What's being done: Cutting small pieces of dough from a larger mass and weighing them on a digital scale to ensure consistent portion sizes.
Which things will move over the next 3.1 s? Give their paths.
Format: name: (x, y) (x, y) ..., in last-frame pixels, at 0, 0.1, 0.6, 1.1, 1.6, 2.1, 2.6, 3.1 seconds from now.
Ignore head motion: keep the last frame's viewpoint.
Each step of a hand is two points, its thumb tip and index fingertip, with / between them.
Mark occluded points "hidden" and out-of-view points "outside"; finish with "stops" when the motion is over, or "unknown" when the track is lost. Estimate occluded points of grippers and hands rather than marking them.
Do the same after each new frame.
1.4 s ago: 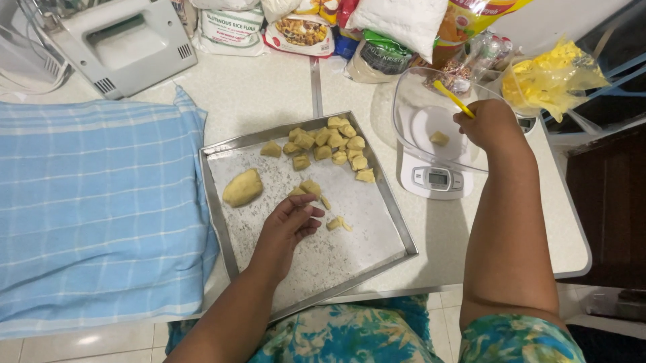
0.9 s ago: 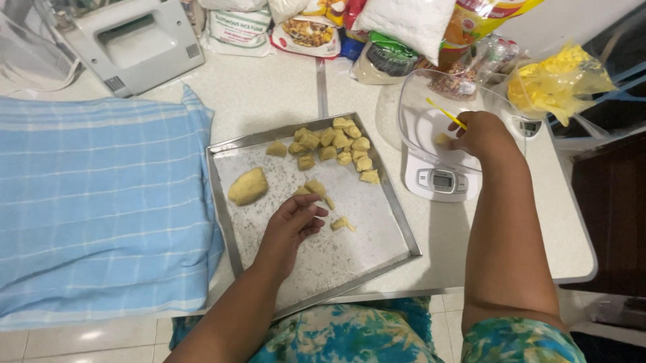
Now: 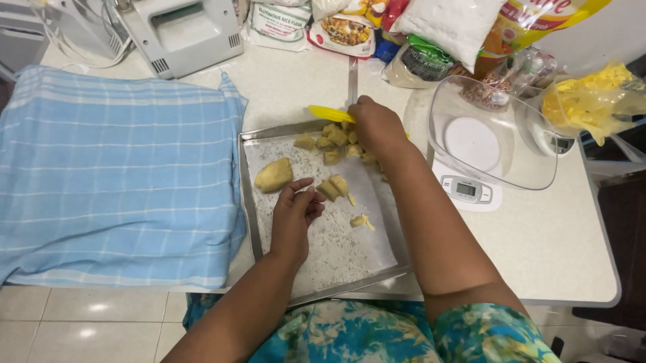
yellow plastic dough scraper: (332, 114) (333, 117) (327, 166) (353, 161) (358, 188) (494, 109) (487, 112) (485, 115)
small dough piece: (398, 134) (389, 132) (346, 124) stops
small dough piece: (339, 185) (339, 185) (336, 185) (343, 197) (341, 196) (481, 138) (471, 148) (471, 148)
left hand: (312, 189)/(311, 181) (310, 189)/(310, 181) (307, 188)/(309, 181) (340, 194)/(343, 182) (338, 195)/(339, 182) (328, 196)/(333, 187) stops
right hand: (359, 126)/(350, 116) (357, 128)/(349, 116) (340, 189)/(344, 182) (347, 191)/(345, 181) (342, 207)/(345, 187) (486, 146)/(489, 133) (490, 143)/(491, 135) (491, 143)/(491, 137)

